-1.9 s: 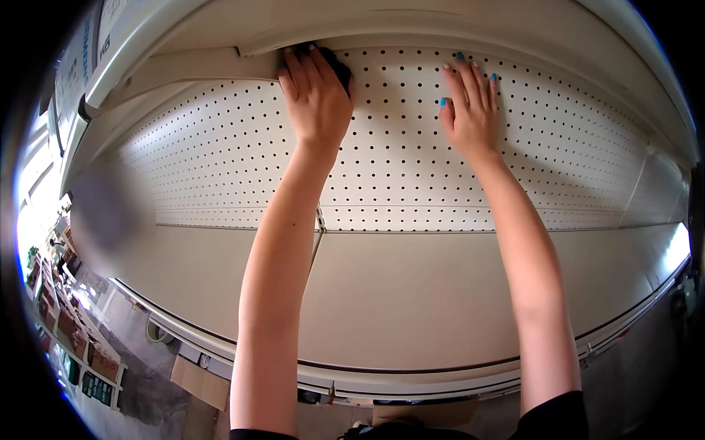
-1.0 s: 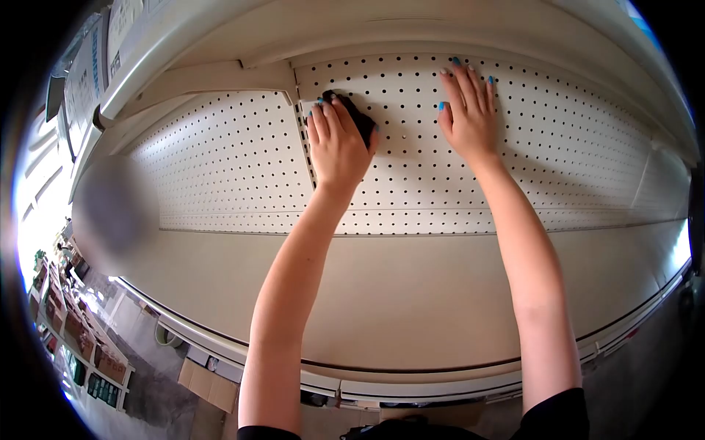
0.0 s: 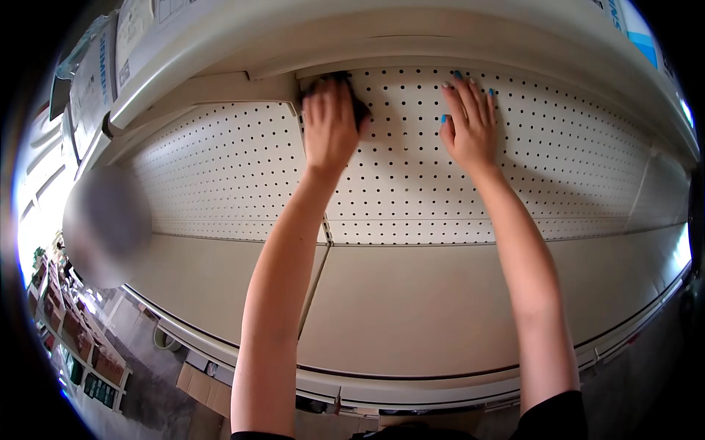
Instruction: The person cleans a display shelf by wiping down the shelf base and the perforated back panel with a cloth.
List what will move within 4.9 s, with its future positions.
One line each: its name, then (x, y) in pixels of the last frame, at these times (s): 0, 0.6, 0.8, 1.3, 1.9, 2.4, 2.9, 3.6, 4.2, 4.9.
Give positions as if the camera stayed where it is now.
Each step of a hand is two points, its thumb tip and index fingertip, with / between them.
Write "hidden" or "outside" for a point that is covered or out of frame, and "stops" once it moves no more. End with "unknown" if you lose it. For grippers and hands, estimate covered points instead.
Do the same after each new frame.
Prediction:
dark cleaning cloth: (336, 100) (445, 92) (439, 93) (330, 99) (331, 104) (360, 179) (320, 136) (329, 119) (363, 126) (403, 159)
left hand: (364, 114)/(344, 83) (468, 117)/(463, 87) (454, 117)/(459, 91) (355, 105)/(344, 80) (356, 119)/(345, 91) (374, 201)/(382, 179) (342, 154)/(335, 126) (340, 148)/(348, 119) (369, 152)/(382, 134) (399, 180)/(409, 177)
right hand: (450, 117)/(446, 87) (473, 114)/(474, 85) (475, 116)/(471, 87) (468, 117)/(461, 91) (466, 119)/(457, 93) stops

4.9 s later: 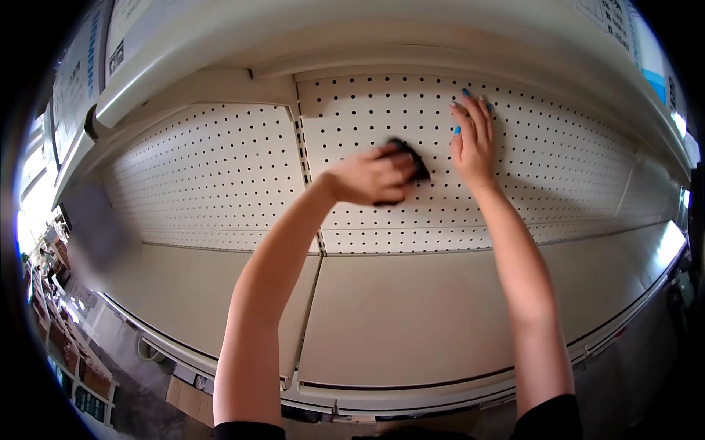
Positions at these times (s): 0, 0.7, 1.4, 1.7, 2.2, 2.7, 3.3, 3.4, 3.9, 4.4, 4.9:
dark cleaning cloth: (400, 167) (408, 199) (451, 100) (402, 121) (461, 128) (416, 205) (536, 147) (479, 167) (483, 140) (459, 144) (535, 119)
left hand: (396, 189)/(406, 186) (406, 217)/(419, 214) (348, 145)/(340, 109) (334, 145)/(337, 115) (330, 147)/(338, 115) (332, 146)/(337, 115) (412, 163)/(424, 137) (409, 159)/(422, 137) (376, 153)/(390, 127) (375, 154)/(391, 126) (377, 155)/(379, 126)
right hand: (463, 131)/(454, 106) (461, 131)/(453, 106) (436, 110)/(453, 77) (376, 143)/(369, 114) (446, 157)/(433, 143) (418, 234)/(397, 235) (512, 160)/(517, 137) (460, 190)/(451, 171) (468, 162)/(461, 150) (440, 164)/(427, 150) (522, 127)/(531, 109)

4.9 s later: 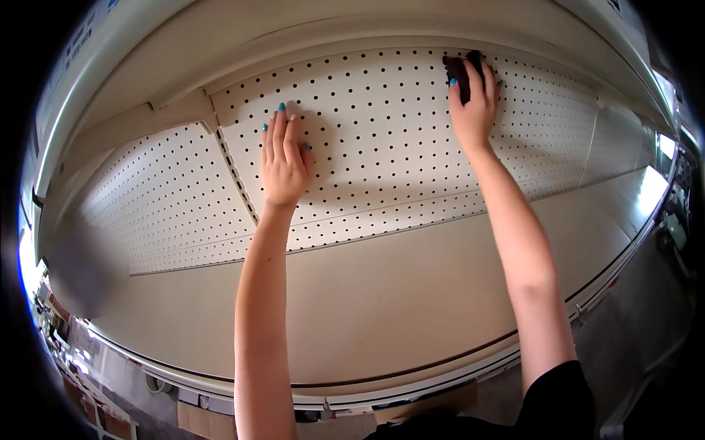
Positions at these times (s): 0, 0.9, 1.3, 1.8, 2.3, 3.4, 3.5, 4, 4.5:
dark cleaning cloth: (466, 76) (418, 87) (438, 154) (398, 181) (462, 97) (383, 122) (360, 186) (367, 97) (405, 219)
left hand: (299, 147)/(293, 118) (291, 145)/(281, 125) (288, 144)/(279, 125) (287, 143)/(280, 123) (308, 167)/(312, 146) (296, 183)/(273, 142) (296, 183)/(273, 143) (296, 185)/(274, 145) (289, 181)/(277, 147)
right hand: (454, 86)/(459, 66) (407, 104)/(397, 82) (430, 173)/(419, 173) (394, 192)/(380, 194) (458, 103)/(466, 81) (378, 128)/(377, 123) (350, 196)/(347, 192) (366, 111)/(361, 96) (409, 225)/(402, 214)

